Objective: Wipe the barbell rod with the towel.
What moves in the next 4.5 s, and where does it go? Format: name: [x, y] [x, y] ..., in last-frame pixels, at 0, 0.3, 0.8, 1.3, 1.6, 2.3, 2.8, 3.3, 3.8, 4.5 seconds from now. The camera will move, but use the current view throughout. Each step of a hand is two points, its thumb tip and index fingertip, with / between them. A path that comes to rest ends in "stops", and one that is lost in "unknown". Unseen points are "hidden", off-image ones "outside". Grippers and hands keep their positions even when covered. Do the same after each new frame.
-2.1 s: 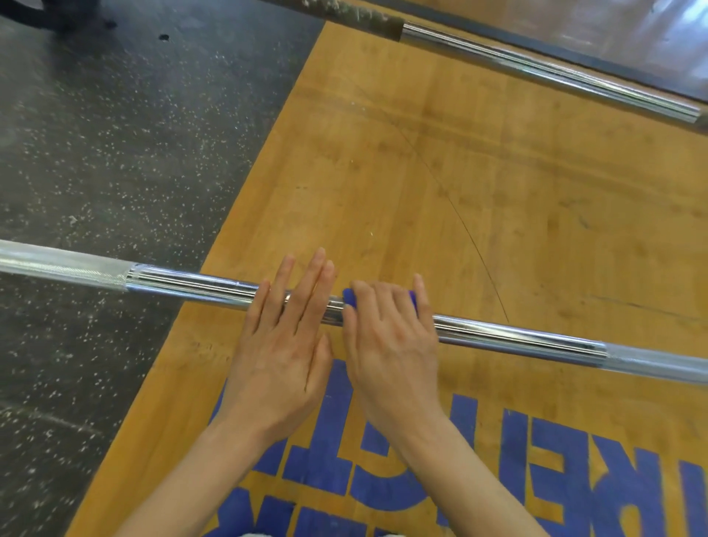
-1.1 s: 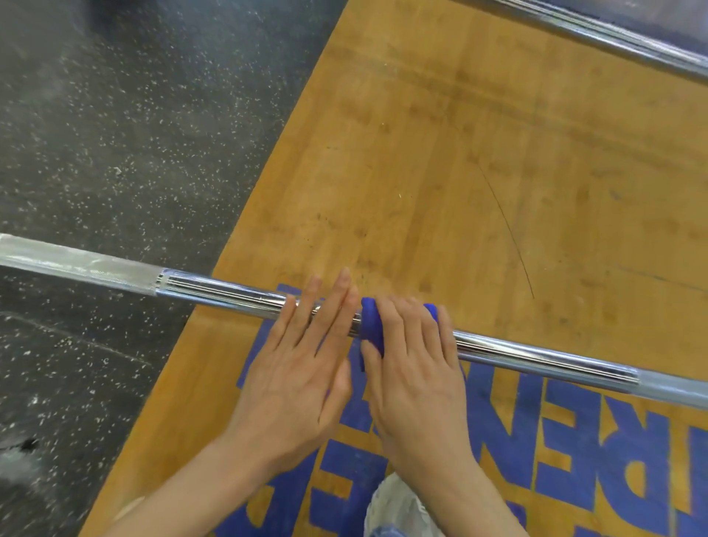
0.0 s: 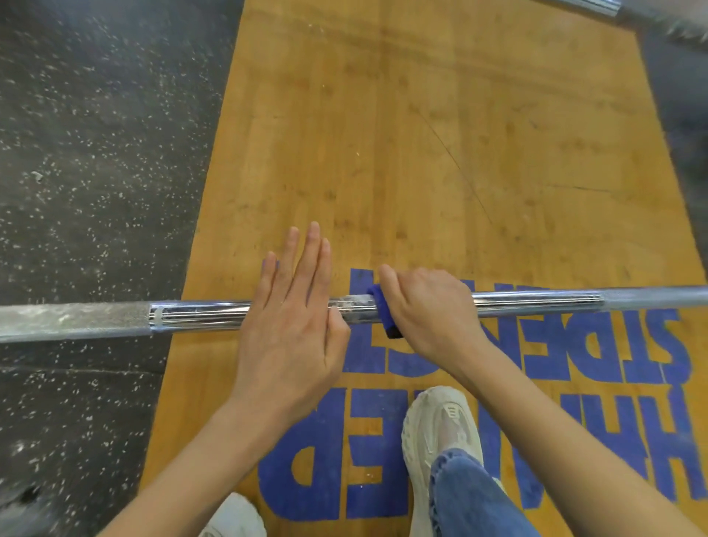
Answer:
blue towel: [387, 308] [391, 310] [365, 308] [371, 298] [391, 296] [363, 300] [349, 294] [363, 284] [352, 249] [338, 209]
silver barbell: [360, 309] [352, 318] [324, 314] [327, 310] [341, 309] [418, 306] [417, 305] [419, 290] [419, 253] [400, 211]
left hand: [329, 301]/[321, 238] [282, 332]/[276, 257] [281, 323]/[275, 251] [281, 323]/[278, 249] [286, 318]/[284, 250] [285, 325]/[279, 267] [279, 326]/[282, 275] [292, 309]/[287, 259] [287, 255]/[284, 229] [291, 200]/[291, 175]
right hand: [388, 277]/[402, 294] [370, 307]/[377, 272] [348, 311]/[359, 265] [346, 310]/[347, 265] [363, 310]/[368, 267] [337, 326]/[339, 281] [329, 280]/[321, 268] [344, 304]/[340, 261] [343, 251]/[341, 218] [327, 196]/[325, 172]

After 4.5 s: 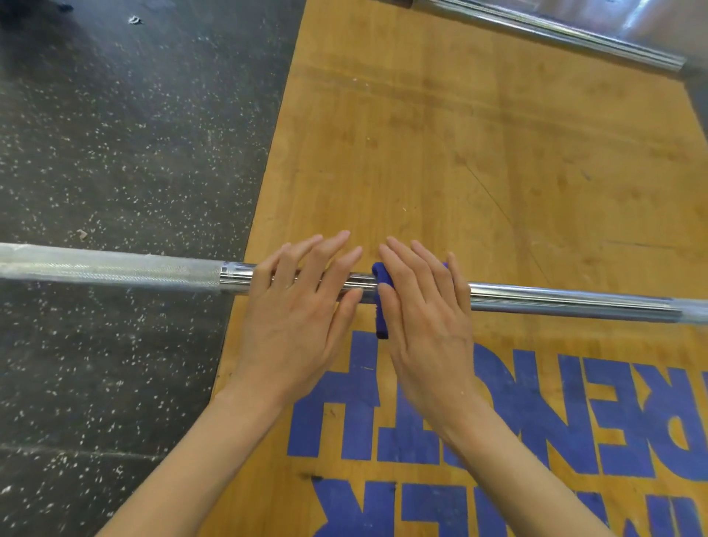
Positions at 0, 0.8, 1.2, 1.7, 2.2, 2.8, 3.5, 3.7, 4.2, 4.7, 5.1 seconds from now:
blue towel: [404, 290] [418, 255] [396, 234] [420, 221] [431, 210] [389, 217] [414, 263] [401, 279] [404, 315] [369, 376] [419, 414]
silver barbell: [478, 297] [475, 262] [460, 243] [475, 230] [483, 218] [460, 225] [494, 267] [494, 279] [492, 322] [477, 384] [521, 428]
left hand: [352, 280]/[349, 247] [335, 246]/[343, 217] [337, 224]/[343, 200] [337, 210]/[342, 191] [339, 194]/[344, 182] [338, 204]/[342, 189] [335, 250]/[340, 221] [332, 265]/[338, 235] [329, 289]/[332, 259] [327, 361]/[334, 326] [320, 409]/[329, 357]
right hand: [395, 278]/[388, 246] [392, 278]/[392, 234] [379, 242]/[381, 201] [396, 228]/[400, 189] [403, 224]/[415, 183] [384, 232]/[377, 198] [417, 241]/[408, 235] [415, 261]/[403, 266] [407, 298]/[391, 287] [375, 341]/[363, 351] [420, 403]/[408, 377]

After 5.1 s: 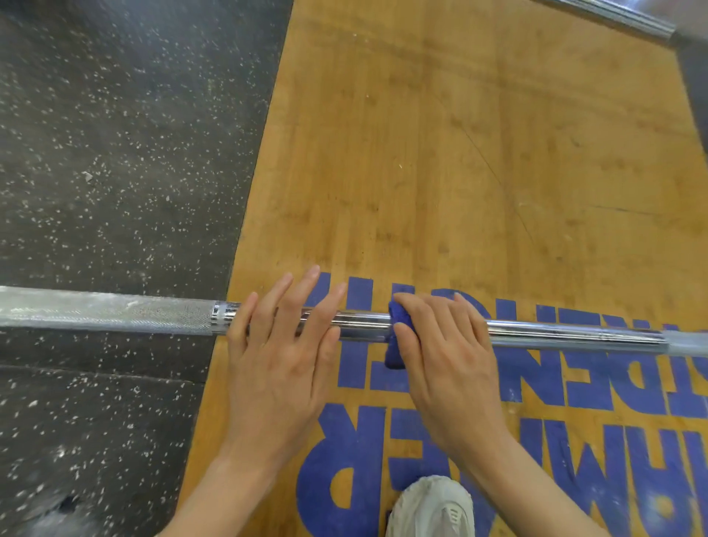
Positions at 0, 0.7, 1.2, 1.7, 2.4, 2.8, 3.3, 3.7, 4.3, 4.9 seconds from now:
blue towel: [409, 330] [396, 363] [387, 406] [341, 430] [376, 374] [386, 340] [333, 305] [352, 295] [361, 271] [363, 239]
silver barbell: [496, 334] [486, 364] [492, 408] [461, 433] [449, 390] [453, 356] [418, 314] [432, 305] [437, 281] [453, 254]
left hand: [323, 321]/[331, 282] [301, 347]/[314, 313] [298, 398]/[312, 348] [293, 422]/[308, 369] [279, 377]/[287, 321] [246, 330]/[261, 282] [255, 287]/[270, 251] [258, 276]/[273, 243] [264, 246]/[278, 222] [268, 206]/[279, 194]
right hand: [410, 317]/[401, 303] [394, 352]/[390, 332] [392, 380]/[389, 384] [355, 386]/[357, 414] [358, 388]/[361, 343] [369, 351]/[373, 305] [305, 318]/[311, 266] [333, 313]/[331, 266] [340, 277]/[345, 233] [340, 248]/[348, 208]

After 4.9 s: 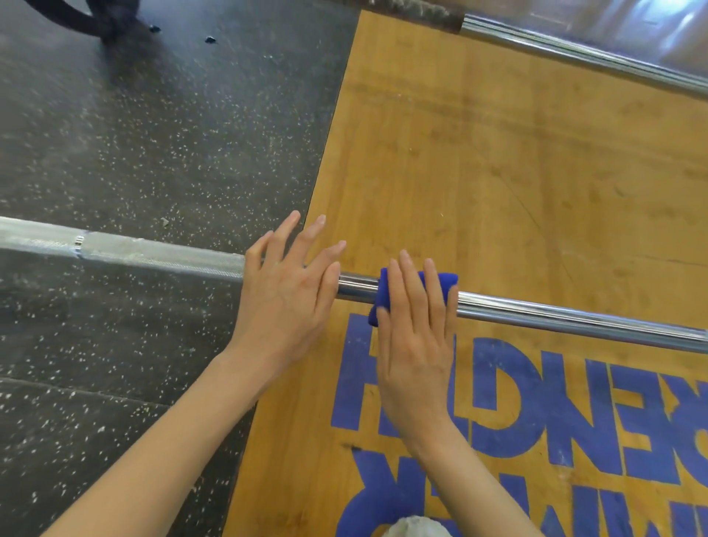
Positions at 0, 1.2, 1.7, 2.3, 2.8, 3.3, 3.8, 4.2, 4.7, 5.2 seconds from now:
blue towel: [415, 293] [388, 244] [406, 245] [414, 220] [429, 203] [390, 180] [405, 172] [393, 186] [389, 207] [370, 238]
silver barbell: [503, 312] [495, 272] [472, 259] [477, 229] [484, 211] [476, 193] [481, 190] [482, 201] [478, 225] [478, 258]
left hand: [328, 260]/[334, 246] [330, 231]/[334, 198] [335, 226]/[343, 197] [342, 197]/[349, 176] [347, 175]/[351, 158] [347, 157]/[351, 137] [348, 154]/[352, 144] [343, 166]/[348, 148] [318, 173]/[322, 139] [312, 210]/[321, 181]
right hand: [393, 301]/[401, 264] [375, 246]/[376, 211] [393, 229]/[407, 199] [392, 216]/[407, 183] [407, 209]/[420, 175] [388, 201]/[376, 153] [387, 169]/[395, 147] [382, 181]/[385, 164] [370, 213]/[377, 185] [354, 217]/[361, 229]

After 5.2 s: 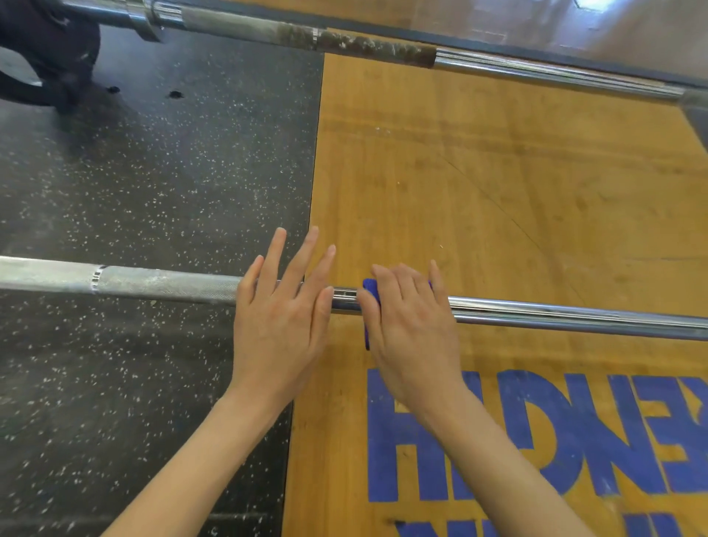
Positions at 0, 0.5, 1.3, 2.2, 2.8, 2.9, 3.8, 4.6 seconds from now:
blue towel: [387, 301] [371, 356] [370, 376] [392, 414] [337, 412] [403, 411] [351, 352] [383, 295]
silver barbell: [509, 314] [511, 354] [515, 381] [519, 441] [498, 433] [518, 435] [486, 362] [471, 303]
left hand: [323, 282]/[325, 245] [318, 329]/[324, 285] [313, 364]/[320, 324] [294, 440]/[299, 371] [262, 419]/[275, 359] [262, 416]/[276, 358] [274, 343]/[281, 308] [260, 294]/[260, 242]
right hand: [371, 285]/[373, 288] [369, 303]/[367, 328] [387, 322]/[388, 368] [382, 434]/[373, 390] [332, 414]/[333, 369] [394, 409]/[392, 368] [340, 365]/[346, 321] [360, 304]/[369, 266]

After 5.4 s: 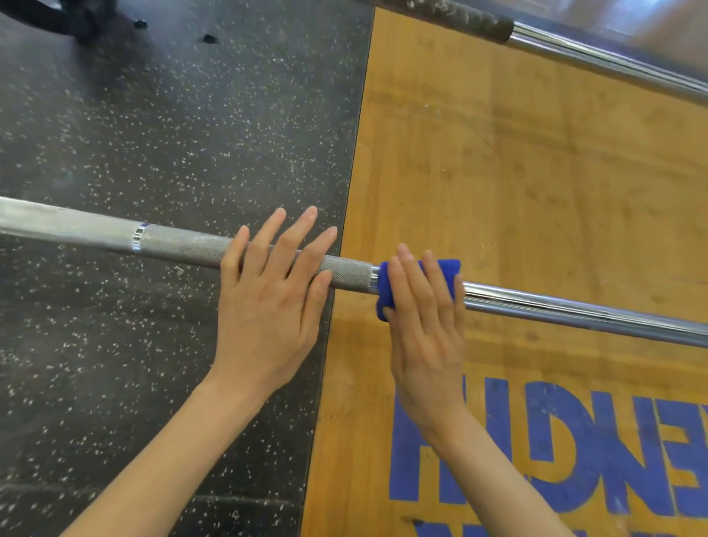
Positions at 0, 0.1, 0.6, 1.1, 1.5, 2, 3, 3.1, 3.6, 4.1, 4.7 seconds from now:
blue towel: [418, 285] [407, 284] [363, 301] [357, 330] [318, 330] [395, 346] [309, 366] [315, 371] [332, 455] [295, 522] [304, 518]
silver barbell: [548, 310] [550, 311] [546, 332] [557, 367] [559, 388] [567, 392] [535, 415] [538, 428] [554, 520] outside outside
left hand: [319, 262]/[322, 224] [318, 266]/[321, 228] [315, 287]/[321, 250] [309, 322]/[318, 277] [269, 328]/[273, 275] [270, 326]/[281, 278] [260, 335]/[273, 292] [256, 347]/[270, 301] [238, 443]/[255, 378] [228, 530]/[247, 446] [227, 469]/[246, 407]
right hand: [400, 297]/[403, 254] [386, 300]/[387, 258] [382, 244]/[370, 281] [364, 289]/[367, 312] [301, 337]/[324, 298] [383, 353]/[381, 310] [309, 328]/[315, 347] [308, 371]/[316, 351] [338, 433]/[342, 421] [292, 500]/[301, 464] [293, 500]/[304, 460]

